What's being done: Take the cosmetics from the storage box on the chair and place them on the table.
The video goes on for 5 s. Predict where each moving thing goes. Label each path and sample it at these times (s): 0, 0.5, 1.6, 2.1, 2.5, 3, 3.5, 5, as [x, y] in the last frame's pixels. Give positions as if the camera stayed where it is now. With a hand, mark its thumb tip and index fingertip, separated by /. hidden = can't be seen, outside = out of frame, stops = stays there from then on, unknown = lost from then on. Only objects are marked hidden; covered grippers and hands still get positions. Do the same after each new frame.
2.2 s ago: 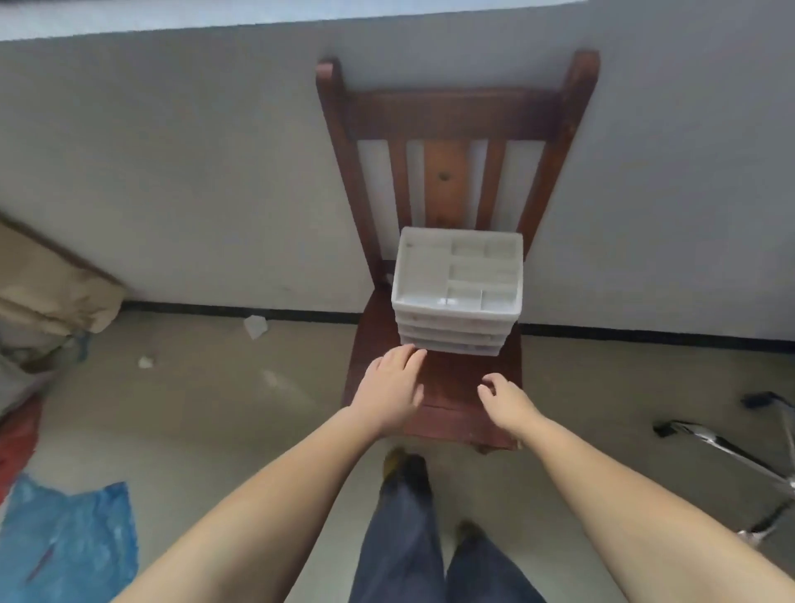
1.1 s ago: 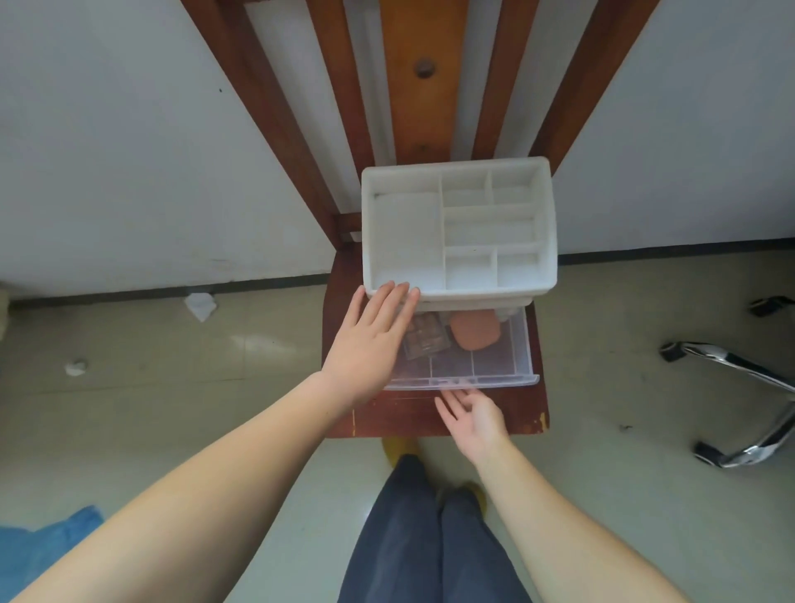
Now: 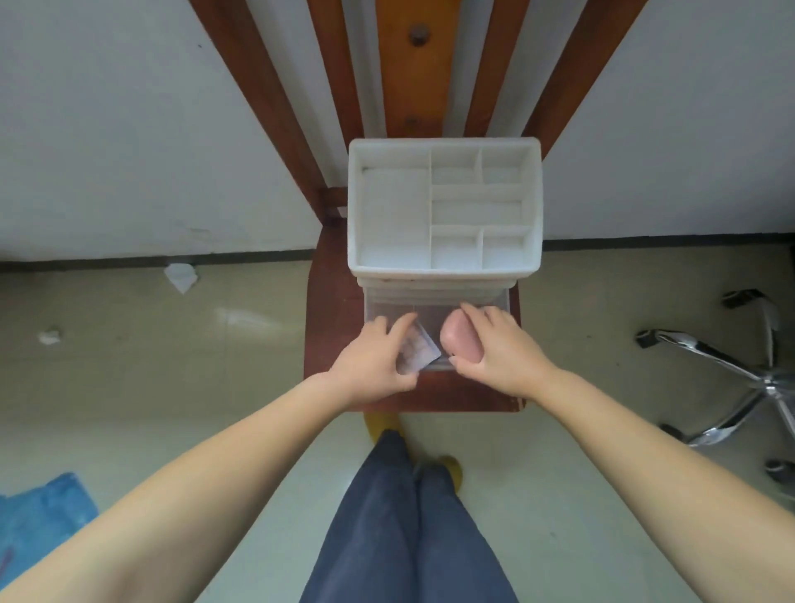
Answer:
clear plastic middle drawer: [436, 326] [440, 329] [433, 288] stops
dark nine-pan eyeshadow palette: [417, 348] [417, 393] [319, 496] outside outside hidden hidden hidden
pink rounded powder compact: [460, 336] [462, 389] [382, 471] outside hidden hidden hidden hidden
left hand: [415, 374]/[413, 315] [417, 416]/[409, 364] [346, 507]/[292, 482] outside outside unknown
right hand: [449, 359]/[460, 302] [453, 408]/[464, 357] [400, 467]/[353, 406] outside outside unknown

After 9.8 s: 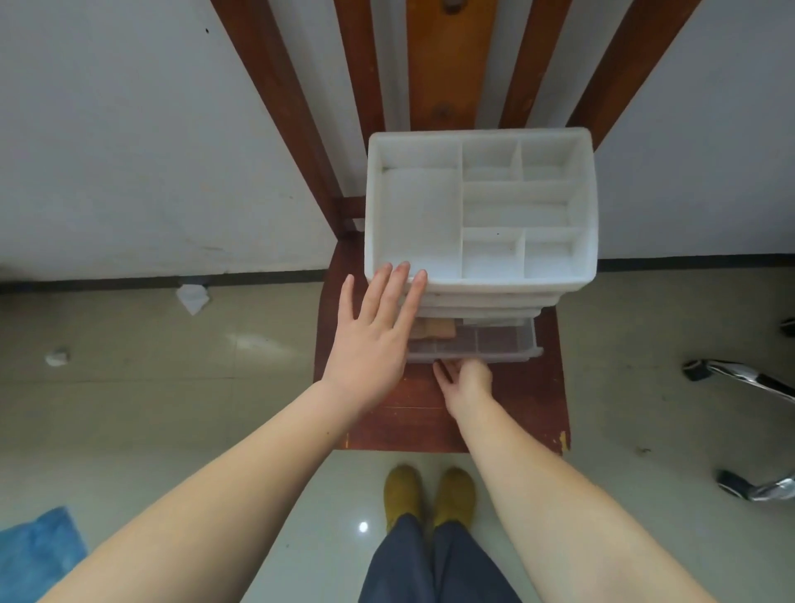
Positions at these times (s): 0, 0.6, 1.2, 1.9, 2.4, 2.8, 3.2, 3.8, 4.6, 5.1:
clear plastic bottom drawer: [470, 342] [458, 359] [458, 359] [474, 355] [455, 329] [454, 340] [454, 340] [454, 340] hidden hidden
tan four-pan makeup palette: [432, 328] [432, 328] [452, 355] [451, 419] [439, 453] [421, 419] [394, 412] [215, 554] hidden hidden
silver mirrored square compact: hidden [484, 342] [484, 350] [483, 428] [468, 369] [462, 372] [443, 388] [422, 384] outside hidden
left hand: [388, 329]/[411, 271] [423, 397]/[444, 376] [431, 382]/[434, 326] [441, 442]/[428, 345] [438, 471]/[440, 382] [429, 442]/[429, 354] [418, 428]/[408, 338] [380, 429]/[333, 298] outside unknown
right hand: [456, 367]/[453, 348] [495, 369]/[479, 359] [477, 375]/[483, 333] [480, 448]/[484, 379] [471, 390]/[465, 319] [471, 395]/[461, 333] [429, 419]/[439, 346] [407, 402]/[428, 320] outside unknown

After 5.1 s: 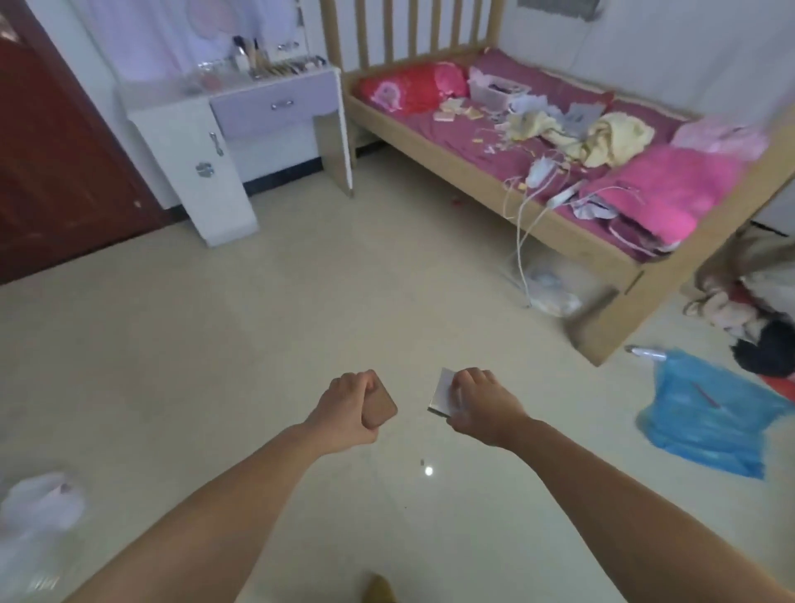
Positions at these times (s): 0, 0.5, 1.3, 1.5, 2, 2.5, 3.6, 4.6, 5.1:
tan four-pan makeup palette: [378, 400] [235, 288] [154, 150] [155, 129] [148, 95] [146, 98] [118, 68] [126, 83] [131, 88]
silver mirrored square compact: [443, 393] [291, 277] [199, 147] [197, 130] [178, 96] [165, 105] [172, 107] stops
left hand: [373, 427]/[371, 394] [236, 305]/[226, 284] [155, 158]/[148, 144] [156, 137]/[150, 125] [151, 101]/[145, 92] [144, 103]/[144, 95] [108, 64]/[126, 69] [117, 81]/[125, 81] [117, 86]/[121, 85]
right hand: [450, 414]/[456, 380] [298, 282]/[296, 268] [201, 147]/[201, 139] [198, 129]/[199, 122] [179, 94]/[179, 89] [164, 101]/[164, 97] [119, 71]/[116, 65] [134, 75]/[130, 75] [138, 81]/[139, 86]

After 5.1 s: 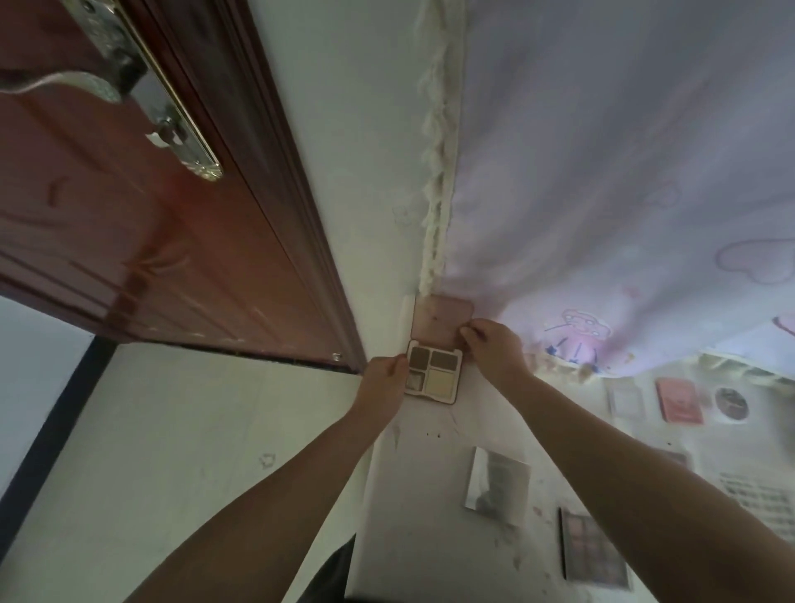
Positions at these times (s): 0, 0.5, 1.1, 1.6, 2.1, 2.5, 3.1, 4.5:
silver mirrored square compact: [497, 485] [494, 477] [468, 463] [469, 453] [492, 436] [507, 429] [493, 378] [492, 374]
white clear-lidded eyeshadow palette: [592, 450] [592, 450] [592, 450] [592, 450] [592, 450] [592, 450] [592, 450] [500, 469]
left hand: [403, 358]/[409, 375] [415, 423]/[424, 422] [461, 440]/[496, 463] [463, 432]/[494, 441] [488, 402]/[511, 411] [499, 401]/[536, 432] [477, 400]/[496, 412] [478, 437]/[518, 456]
right hand: [467, 329]/[459, 338] [480, 457]/[483, 434] [464, 510]/[473, 464] [451, 503]/[470, 462] [463, 459]/[490, 432] [529, 374]/[525, 388] [503, 331]/[515, 335] [497, 497]/[500, 455]

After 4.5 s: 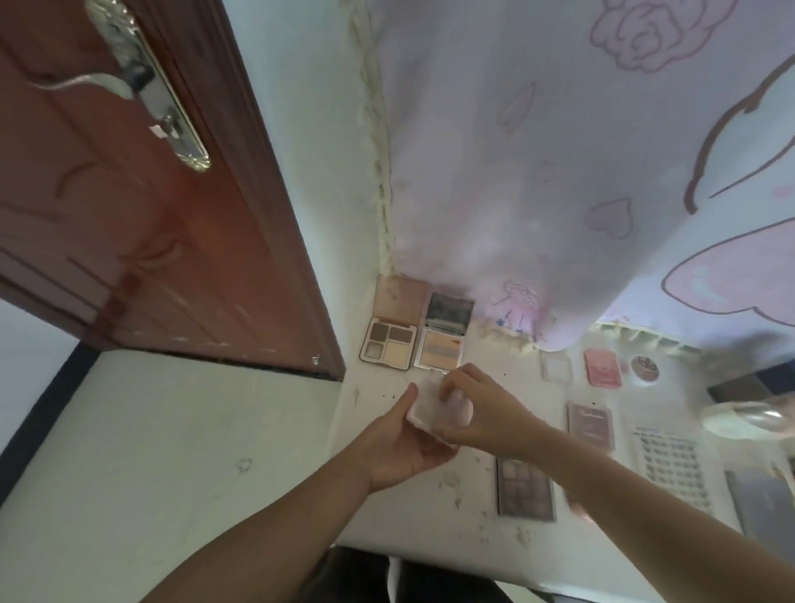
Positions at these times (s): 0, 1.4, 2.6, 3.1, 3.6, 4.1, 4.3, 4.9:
dark nine-pan eyeshadow palette: [524, 489] [524, 489] [439, 441] [422, 414] [431, 417] stops
pink rounded powder compact: [576, 505] [576, 505] [576, 505] [576, 505] [576, 505] [598, 498] [592, 490] [405, 502]
white clear-lidded eyeshadow palette: [437, 410] [365, 402] stops
left hand: [419, 384]/[455, 404] [453, 426]/[465, 416] [426, 418]/[459, 436] [401, 425]/[415, 438] [485, 459]/[494, 462] [565, 482]/[582, 487] [553, 450]/[591, 474] [374, 477]/[406, 483]
right hand: [430, 428]/[436, 397] [502, 426]/[495, 418] [466, 371]/[457, 376] [432, 357]/[429, 364] [573, 421]/[562, 412] [578, 510]/[580, 470] [559, 508]/[565, 459] [420, 410]/[418, 426]

